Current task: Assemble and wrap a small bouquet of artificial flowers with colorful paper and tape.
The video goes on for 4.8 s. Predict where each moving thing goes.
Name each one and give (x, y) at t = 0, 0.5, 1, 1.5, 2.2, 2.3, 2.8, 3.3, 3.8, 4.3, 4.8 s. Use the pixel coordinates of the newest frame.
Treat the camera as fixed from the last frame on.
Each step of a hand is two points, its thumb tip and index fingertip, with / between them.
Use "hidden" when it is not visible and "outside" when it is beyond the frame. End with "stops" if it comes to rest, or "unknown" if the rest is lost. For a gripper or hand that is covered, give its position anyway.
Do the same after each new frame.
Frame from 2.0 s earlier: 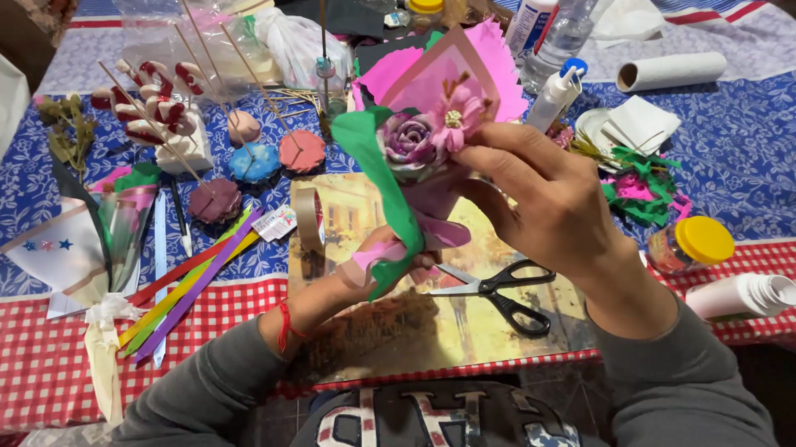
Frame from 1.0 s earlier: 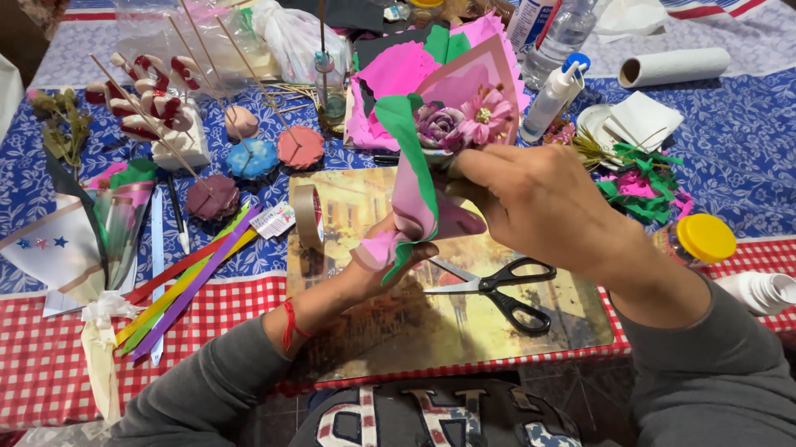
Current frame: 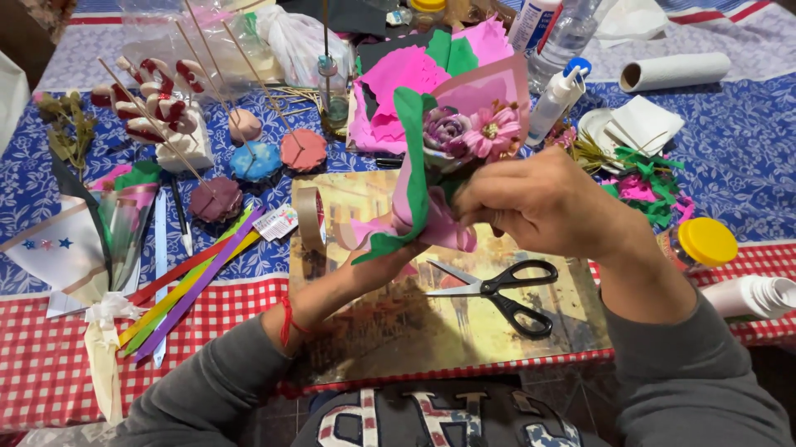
pink and green paper-wrapped flower bouquet: (442, 161) (434, 176) (447, 186) (398, 199) (433, 224) (431, 224) (423, 229) stops
black-handled scissors: (493, 289) (493, 289) (493, 289) (474, 281) (529, 252) stops
left hand: (436, 241)/(444, 230) (442, 262)/(433, 258) (447, 289)/(449, 276) (416, 289)/(421, 271) (452, 277)/(437, 265) (446, 276)/(436, 269) (409, 313)/(402, 313) (242, 284)/(239, 277) (219, 242)/(214, 234) (256, 262)/(249, 249) (294, 314)/(304, 303)
right hand: (488, 207)/(467, 209) (604, 51)/(472, 49) (527, 70)/(416, 96) (484, 310)/(472, 278) (455, 287)/(454, 274) (455, 286)/(452, 273) (476, 296)/(471, 286) (507, 279)/(506, 269) (534, 252)/(537, 246) (532, 254)/(533, 250) (530, 256)/(531, 253)

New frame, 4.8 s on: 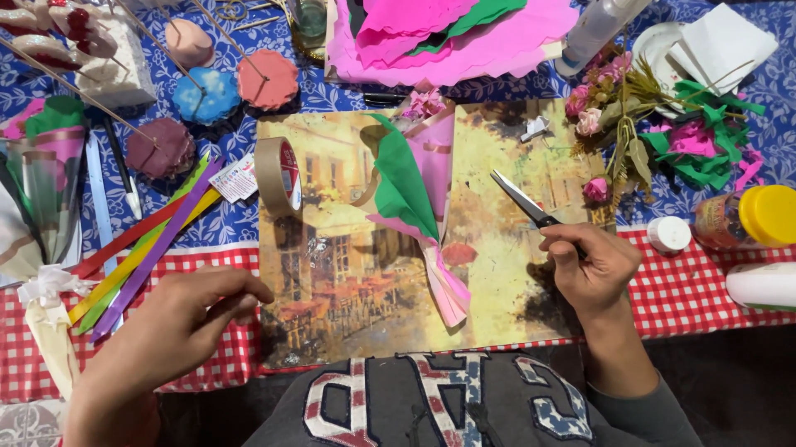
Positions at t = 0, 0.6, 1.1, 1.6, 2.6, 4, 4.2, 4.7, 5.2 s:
pink and green paper-wrapped flower bouquet: (418, 189) (418, 189) (418, 189) (418, 189) (404, 211) (440, 215) (442, 221) (450, 216) (458, 230)
left hand: (256, 302)/(269, 287) (188, 217)/(184, 199) (201, 219)/(186, 197) (204, 222)/(181, 212) (394, 276)/(373, 275) (380, 292)/(397, 293) (375, 286)/(395, 287) (368, 298)/(398, 301) (381, 302)/(409, 311)
right hand: (549, 237)/(549, 227) (547, 239)/(547, 229) (547, 239)/(546, 231) (551, 239)/(543, 236) (412, 327)/(398, 304) (469, 258)/(471, 231) (472, 257)/(464, 216) (525, 214)/(481, 209) (643, 205)/(569, 187)

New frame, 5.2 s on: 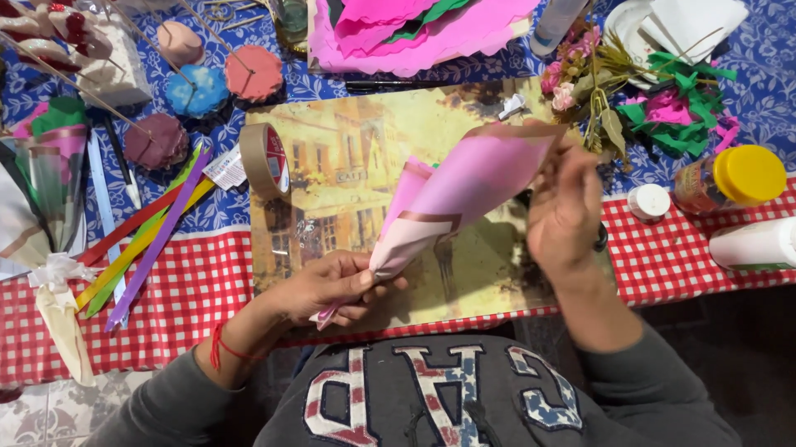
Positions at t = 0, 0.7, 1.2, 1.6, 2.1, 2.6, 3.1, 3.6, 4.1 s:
pink and green paper-wrapped flower bouquet: (442, 205) (437, 206) (433, 206) (404, 190) (410, 214) (407, 214) (399, 210) (407, 213) (415, 213)
left hand: (370, 276)/(400, 287) (379, 284)/(400, 280) (376, 282)/(396, 276) (366, 274)/(380, 264) (368, 279)/(348, 260) (362, 273)/(351, 252) (355, 269)/(335, 236) (365, 274)/(340, 245) (369, 272)/(374, 269)
right hand: (611, 165)/(543, 154) (544, 134)/(537, 154) (549, 200)/(604, 122) (538, 214)/(551, 202) (525, 230)/(532, 225) (512, 232)/(519, 224) (486, 242)/(494, 233) (423, 271)/(411, 268) (389, 266)/(379, 263)

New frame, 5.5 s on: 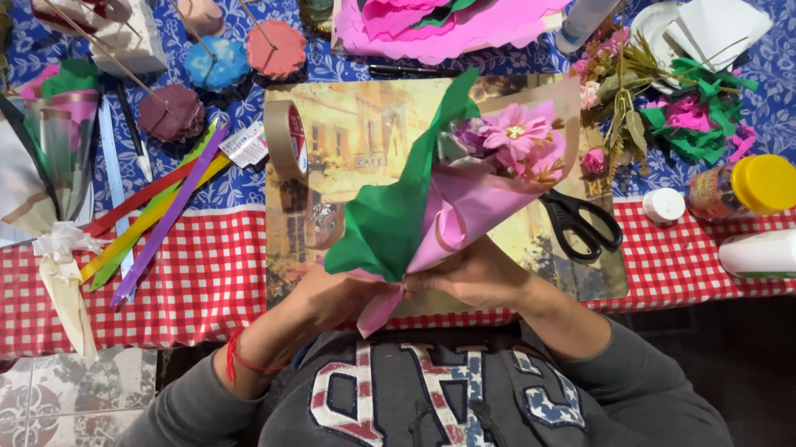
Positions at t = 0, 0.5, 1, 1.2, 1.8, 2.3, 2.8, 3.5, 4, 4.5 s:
pink and green paper-wrapped flower bouquet: (448, 192) (420, 182) (423, 183) (418, 183) (385, 191) stops
black-handled scissors: (567, 214) (567, 214) (567, 214) (567, 214) (567, 214) (567, 214) (551, 207) (436, 262) (354, 216) (359, 212)
left hand: (391, 282)/(402, 253) (386, 255)/(382, 241) (398, 248)/(386, 244) (392, 241)/(371, 230) (276, 225)/(272, 211) (325, 255)/(286, 230) (298, 245)/(294, 242) (292, 240)/(296, 239) (278, 229)/(279, 241) (282, 238)/(281, 245)
right hand: (412, 286)/(402, 269) (428, 255)/(421, 245) (434, 260)/(426, 253) (439, 258)/(430, 253) (488, 235)/(476, 228) (573, 230)/(574, 215) (577, 242)/(587, 213) (467, 290)/(498, 286) (350, 215)/(407, 241) (359, 230)/(415, 236)

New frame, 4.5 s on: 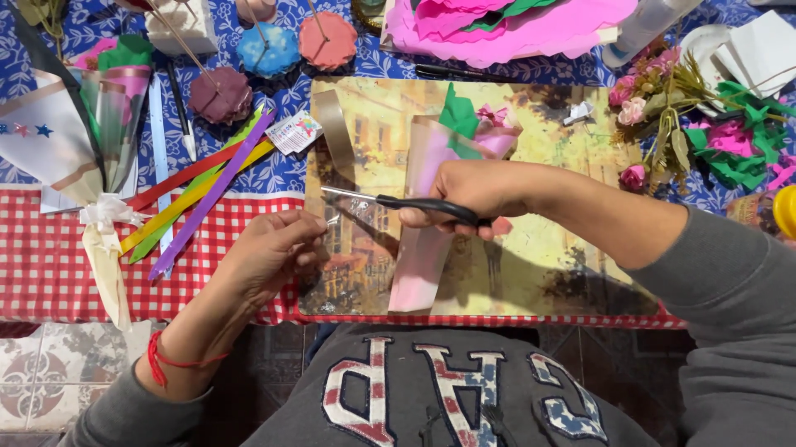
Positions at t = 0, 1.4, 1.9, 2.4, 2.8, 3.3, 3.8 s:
black-handled scissors: (410, 205) (310, 123) (205, 158) (238, 89) (403, 74) (375, 84) (402, 41)
roll of clear tape: (333, 128) hidden hidden hidden (367, 105) (358, 119) (356, 84)
left hand: (321, 226)/(319, 232) (311, 256)/(307, 268) (324, 257)/(317, 253) (305, 261)/(300, 270) (314, 260)/(310, 271) (328, 249)/(326, 256) (321, 263)/(317, 273)
right hand: (404, 223)/(457, 234) (342, 163)/(355, 142) (266, 202)/(269, 148) (271, 151)/(270, 105) (349, 134)/(372, 103) (349, 126)/(368, 104) (363, 62)/(377, 62)

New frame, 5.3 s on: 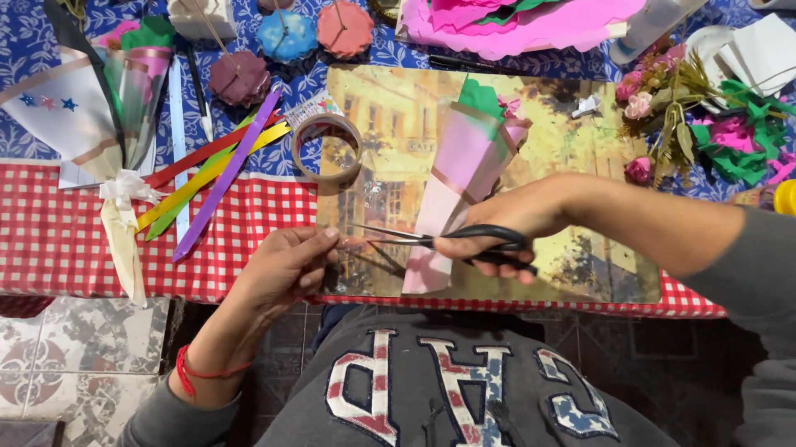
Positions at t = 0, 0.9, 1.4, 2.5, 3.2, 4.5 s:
black-handled scissors: (448, 243) (465, 249) (634, 206) (615, 159) stops
roll of clear tape: (327, 149) (327, 149) (327, 149) (327, 149) (350, 123) (378, 98)
left hand: (329, 233)/(335, 258) (312, 243)/(313, 264) (299, 213)/(297, 206) (408, 220)/(418, 201) (320, 163)/(327, 142) (355, 217)/(350, 197)
right hand: (441, 246)/(497, 271) (453, 278)/(508, 266) (655, 247)/(658, 226) (483, 260)/(488, 255) (367, 120)/outside (397, 64)/outside

